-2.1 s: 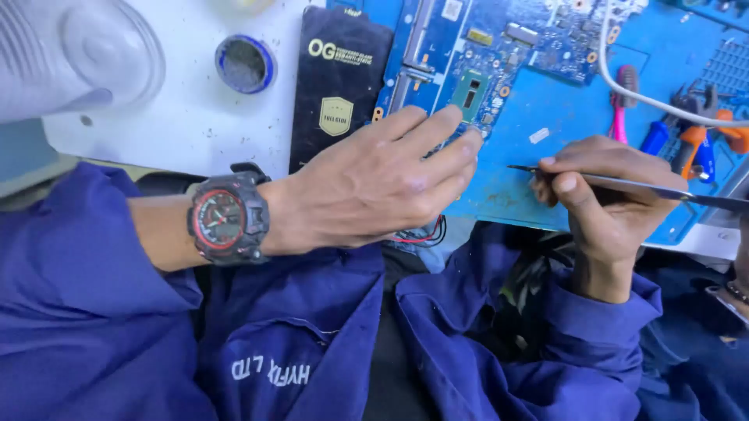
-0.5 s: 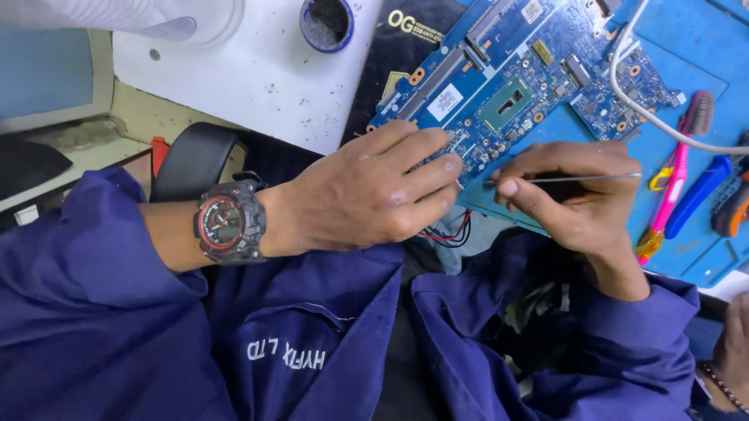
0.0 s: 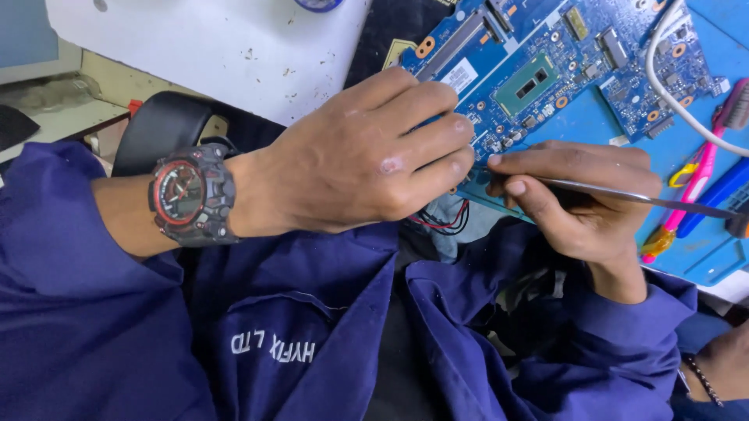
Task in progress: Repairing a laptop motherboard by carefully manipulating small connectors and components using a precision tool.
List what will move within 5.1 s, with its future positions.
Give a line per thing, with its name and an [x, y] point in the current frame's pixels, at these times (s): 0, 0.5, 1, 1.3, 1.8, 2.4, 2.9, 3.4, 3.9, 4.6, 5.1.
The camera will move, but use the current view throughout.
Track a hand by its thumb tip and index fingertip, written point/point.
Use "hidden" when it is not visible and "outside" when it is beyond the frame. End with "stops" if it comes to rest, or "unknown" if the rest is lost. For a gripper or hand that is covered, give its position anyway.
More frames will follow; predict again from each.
blue laptop motherboard: [562, 53] [537, 53] [532, 52] [534, 53] [535, 57] [533, 51] [533, 53] [531, 54] [537, 55] [596, 56] [573, 62]
metal precision scalpel: [614, 194] [593, 215] [566, 244] [563, 244] [559, 246] [579, 210] [574, 209] [569, 206] [639, 221] [681, 244] [678, 258]
left hand: [461, 140]/[452, 144] [446, 120]/[420, 143] [440, 115]/[409, 145] [435, 113]/[408, 146] [439, 118]/[411, 147] [439, 112]/[409, 145] [431, 110]/[405, 146] [432, 113]/[406, 149] [451, 155]/[415, 175] [496, 177]/[487, 183] [488, 181]/[497, 181]
right hand: [505, 180]/[499, 161] [523, 178]/[511, 182] [509, 182]/[494, 191] [505, 180]/[492, 191] [497, 184]/[487, 192] [504, 189]/[508, 173] [494, 191]/[491, 176] [491, 185]/[485, 174] [566, 194]/[563, 180] [609, 212]/[594, 194] [604, 232]/[582, 197]

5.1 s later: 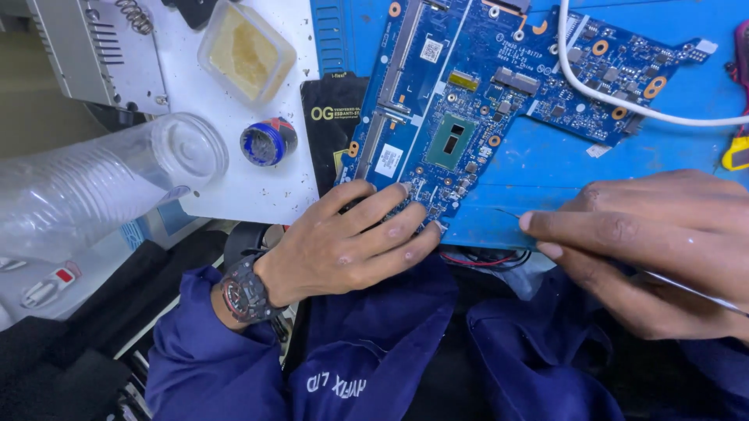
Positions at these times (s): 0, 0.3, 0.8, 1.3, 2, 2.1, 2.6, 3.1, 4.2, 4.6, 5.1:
metal precision scalpel: [650, 274] [648, 274] [645, 273] [647, 277] [640, 271] [641, 273] [637, 270] [635, 267] [633, 270] [633, 271] [639, 269]
left hand: [427, 229]/[433, 227] [427, 230]/[432, 229] [430, 231]/[425, 234] [424, 228]/[425, 231] [420, 228]/[430, 231] [418, 228]/[428, 231] [417, 228]/[427, 231] [418, 227]/[428, 231] [418, 226]/[430, 229] [425, 229]/[439, 231] [442, 227]/[448, 234]
right hand: [552, 257]/[511, 226] [553, 261]/[513, 226] [552, 256]/[514, 225] [552, 266]/[509, 232] [551, 262]/[512, 227] [549, 261]/[511, 228] [552, 265]/[509, 229] [555, 268]/[511, 229] [546, 262]/[512, 228] [543, 260]/[509, 227] [566, 271]/[516, 227]

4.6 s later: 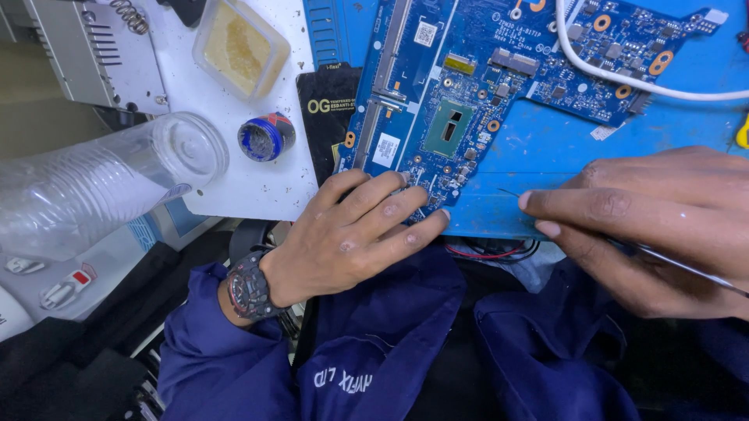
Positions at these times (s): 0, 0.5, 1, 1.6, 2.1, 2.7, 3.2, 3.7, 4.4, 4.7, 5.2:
blue laptop motherboard: [462, 90] [469, 90] [470, 91] [468, 92] [468, 92] [398, 117] [388, 110] [410, 157] stops
metal precision scalpel: [641, 247] [648, 247] [651, 249] [645, 247] [650, 250] [524, 303] [530, 323] [553, 293] [593, 275] [587, 270] [581, 264]
left hand: [424, 214]/[439, 216] [442, 211]/[448, 218] [452, 213]/[453, 216] [449, 215]/[453, 215] [446, 215]/[446, 221] [358, 256]/[358, 236] [361, 228]/[363, 230] [389, 226]/[384, 256] [397, 214]/[398, 256] [408, 207]/[398, 239] [403, 202]/[399, 235]
right hand: [546, 241]/[510, 207] [571, 253]/[518, 208] [563, 246]/[516, 207] [568, 252]/[516, 210] [557, 245]/[518, 209] [466, 280]/[469, 244] [477, 278]/[512, 305] [595, 284]/[541, 236] [603, 247]/[535, 224] [605, 247]/[538, 220] [601, 244]/[538, 217]

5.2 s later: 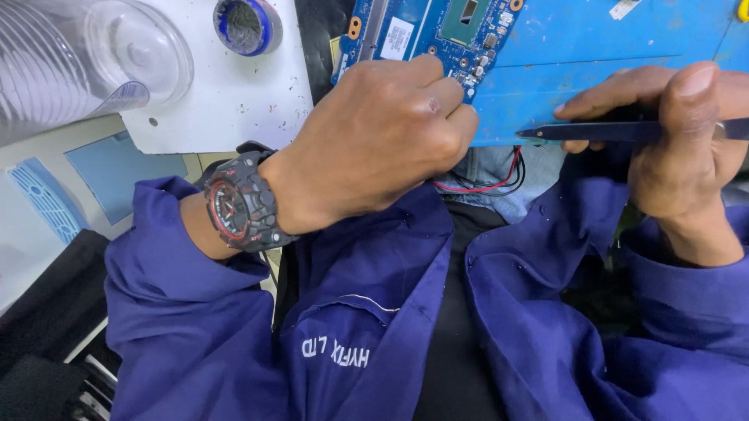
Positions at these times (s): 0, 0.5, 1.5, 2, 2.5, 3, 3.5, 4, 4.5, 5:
metal precision scalpel: [634, 132] [626, 131] [615, 130] [615, 130] [613, 132] [618, 130] hidden hidden hidden hidden
left hand: [424, 106]/[424, 141] [417, 112]/[419, 156] [425, 111]/[429, 159] [419, 109]/[425, 161] [420, 113]/[428, 163] [411, 110]/[425, 163] [403, 98]/[430, 120] [432, 102]/[426, 82] [438, 108]/[415, 85] [445, 91]/[444, 83]
right hand: [689, 74]/[567, 110] [691, 68]/[566, 109] [686, 69]/[566, 107] [685, 69]/[566, 107] [684, 72]/[562, 110] [691, 70]/[566, 111] [496, 210]/[534, 192] [452, 134]/[487, 132] [481, 107]/[516, 112] [465, 116]/[497, 106]

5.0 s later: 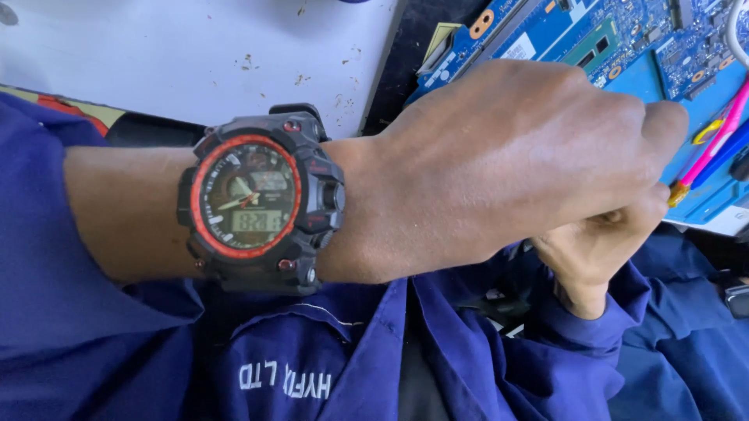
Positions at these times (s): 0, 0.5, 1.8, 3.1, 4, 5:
left hand: [592, 161]/[612, 160] [555, 166]/[608, 158] [591, 168]/[608, 169] [606, 155]/[563, 180] [613, 101]/[567, 113] [567, 89]/[511, 147]
right hand: [537, 168]/[569, 168] [519, 160]/[560, 155] [553, 183]/[550, 214] [542, 196]/[544, 221] [539, 216]/[531, 212] [541, 199]/[536, 219]

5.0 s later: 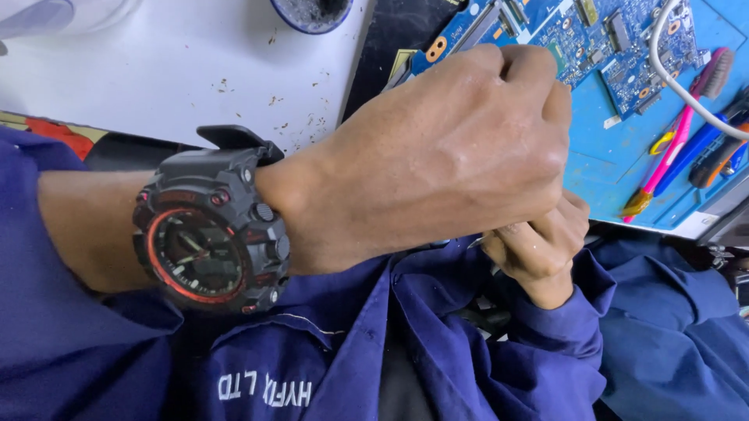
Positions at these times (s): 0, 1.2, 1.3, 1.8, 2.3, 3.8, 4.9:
left hand: [510, 107]/[466, 159] [515, 104]/[470, 147] [516, 104]/[471, 148] [513, 101]/[467, 143] [517, 100]/[470, 146] [520, 109]/[485, 146] [522, 106]/[486, 137]
right hand: [505, 208]/[504, 227] [496, 216]/[509, 234] [500, 214]/[511, 233] [496, 218]/[513, 234] [501, 213]/[519, 235] [516, 213]/[501, 215] [518, 221]/[505, 222]

